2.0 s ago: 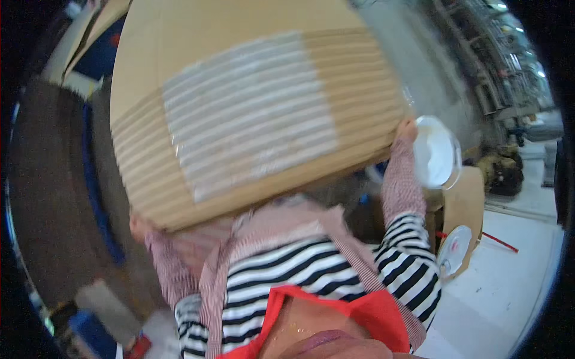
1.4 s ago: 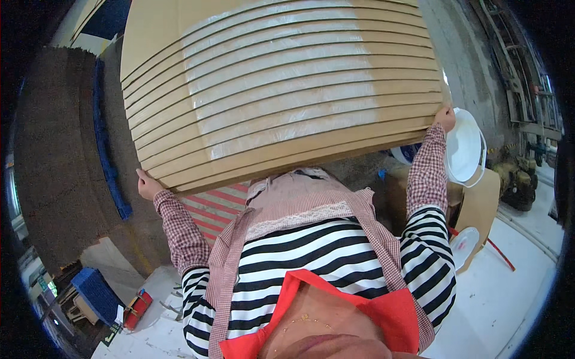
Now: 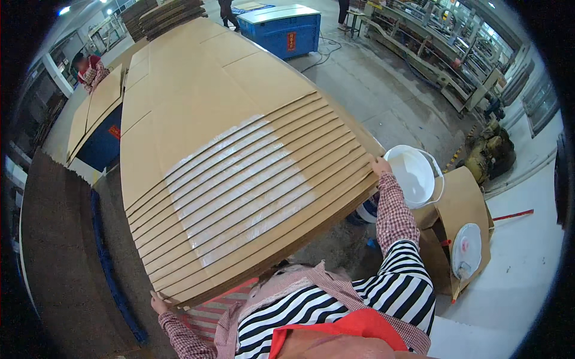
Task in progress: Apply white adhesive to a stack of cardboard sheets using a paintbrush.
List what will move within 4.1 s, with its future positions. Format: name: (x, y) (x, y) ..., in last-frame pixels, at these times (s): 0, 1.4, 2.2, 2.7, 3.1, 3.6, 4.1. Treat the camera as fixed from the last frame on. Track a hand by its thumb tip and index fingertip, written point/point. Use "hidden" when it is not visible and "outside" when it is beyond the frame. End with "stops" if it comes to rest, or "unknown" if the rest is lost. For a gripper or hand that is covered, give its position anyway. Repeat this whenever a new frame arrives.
stack of fanned cardboard sheets: (225, 157) (224, 155) (219, 146) (218, 149) (222, 152) (233, 178) (235, 178)
left hand: (155, 288)/(160, 292) (152, 276)/(161, 278) (161, 284)/(166, 288) (170, 289)/(167, 295) (159, 288)/(166, 289) (153, 297)/(162, 297) (157, 289)/(160, 294)
right hand: (369, 157)/(373, 163) (367, 154)/(370, 158) (371, 154)/(376, 156) (367, 156)/(373, 160) (370, 153)/(379, 154) (385, 154)/(382, 155) (379, 157)/(381, 159)

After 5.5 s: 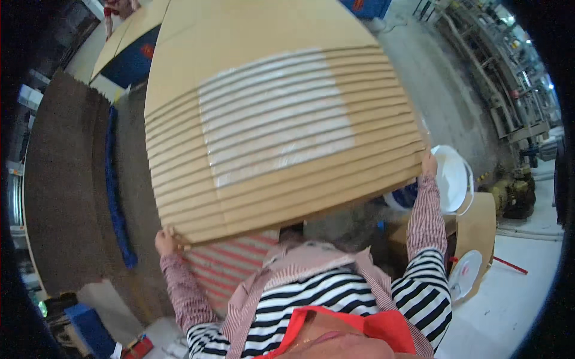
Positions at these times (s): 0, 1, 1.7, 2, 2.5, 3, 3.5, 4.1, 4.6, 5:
stack of fanned cardboard sheets: (268, 85) (267, 83) (275, 114) (275, 95) (272, 101) (267, 85) (268, 84) (268, 96) (270, 111) (270, 111)
paintbrush with red-tipped handle: (453, 299) (453, 299) (453, 299) (453, 299) (453, 299) (453, 299) (453, 299) (453, 299) (453, 299) (446, 309)
left hand: (167, 226)/(169, 232) (159, 222)/(164, 228) (159, 215)/(163, 221) (156, 215)/(163, 218) (159, 216)/(163, 222) (166, 219)/(169, 222) (166, 222)/(169, 222) (180, 230)/(185, 230) (351, 205)/(362, 193) (348, 211)/(361, 193)
right hand: (427, 148)/(427, 153) (423, 151)/(423, 154) (425, 145)/(425, 147) (428, 143)/(427, 143) (422, 145)/(423, 149) (416, 147)/(415, 150) (420, 152)/(419, 155) (410, 184)/(414, 180) (438, 314)/(432, 308) (438, 327)/(439, 317)

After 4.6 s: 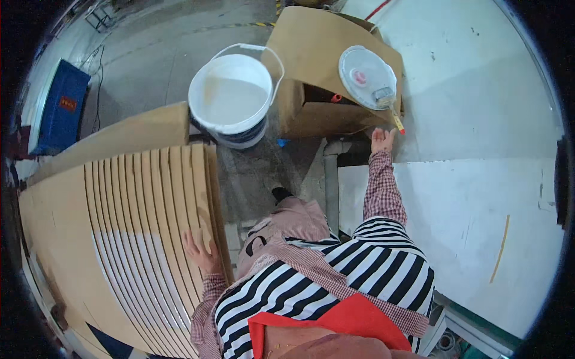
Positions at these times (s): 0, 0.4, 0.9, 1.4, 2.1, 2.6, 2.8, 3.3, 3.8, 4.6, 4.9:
paintbrush with red-tipped handle: (391, 108) (395, 110) (298, 46) (229, 116) (247, 96) (190, 70) (154, 219) (180, 281) (162, 271) (210, 239) (145, 228)
left hand: (207, 242)/(196, 233) (217, 237)/(201, 223) (218, 238)/(204, 224) (221, 238)/(208, 223) (223, 232)/(206, 217) (222, 221)/(204, 214) (201, 297)/(190, 302) (209, 325)/(207, 336) unknown
right hand: (394, 130)/(383, 130) (413, 123)/(402, 118) (310, 39)/(305, 38) (235, 113)/(233, 112) (241, 93)/(244, 96) (199, 49)/(195, 55) (144, 208)/(143, 207) (184, 273)/(179, 276) (168, 266)/(162, 268) (217, 229)/(210, 235) (153, 220)/(146, 224)

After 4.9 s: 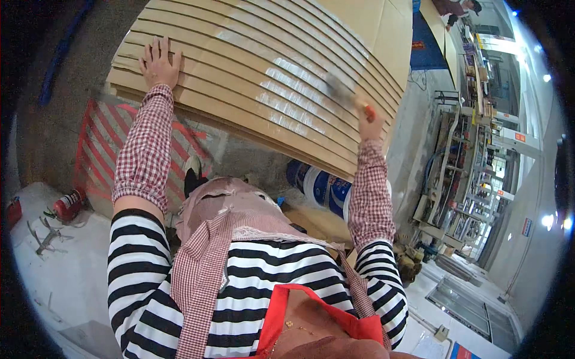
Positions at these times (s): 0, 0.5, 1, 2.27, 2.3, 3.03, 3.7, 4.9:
paintbrush with red-tipped handle: (350, 97) (362, 111) (329, 151) (319, 156) (316, 162) (324, 135) (317, 68) (281, 170)
right hand: (357, 117)/(357, 107) (388, 118)/(382, 116) (346, 149)/(342, 157) (325, 169)/(326, 174) (323, 169)/(324, 174) (338, 124)/(340, 133) (331, 66)/(331, 78) (293, 170)/(294, 178)

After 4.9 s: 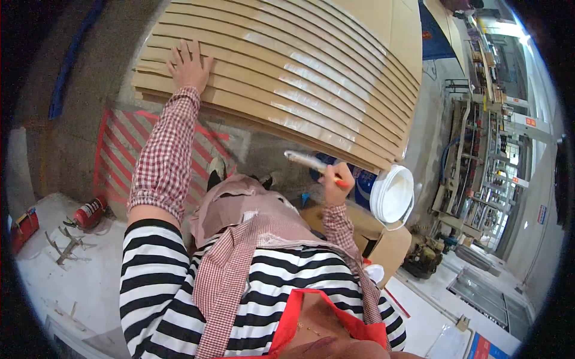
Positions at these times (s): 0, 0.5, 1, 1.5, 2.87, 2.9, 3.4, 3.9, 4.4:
paintbrush with red-tipped handle: (316, 165) (295, 72) (291, 61) (266, 74) (262, 81) (261, 62) (260, 75) (254, 96) (308, 93)
right hand: (328, 165)/(328, 172) (300, 72)/(309, 80) (294, 61)/(306, 70) (271, 77)/(280, 83) (269, 80)/(268, 77) (270, 70)/(270, 66) (271, 89)/(267, 81) (261, 118)/(257, 109) (310, 107)/(311, 98)

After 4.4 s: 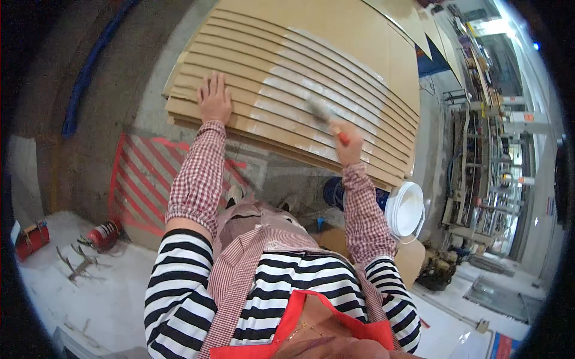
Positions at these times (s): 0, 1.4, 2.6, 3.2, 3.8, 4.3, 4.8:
paintbrush with red-tipped handle: (329, 121) (362, 194) (379, 175) (390, 210) (383, 200) (426, 221) (327, 124)
left hand: (227, 90)/(221, 74) (218, 89)/(215, 75) (205, 91)/(195, 79) (204, 157)/(192, 150) (205, 177)/(188, 177) (189, 94)/(176, 84) (196, 87)/(183, 77)
right hand: (331, 133)/(332, 125) (367, 206)/(367, 199) (383, 184)/(384, 178) (393, 209)/(392, 210) (385, 201)/(385, 200) (437, 220)/(430, 220) (340, 132)/(338, 126)

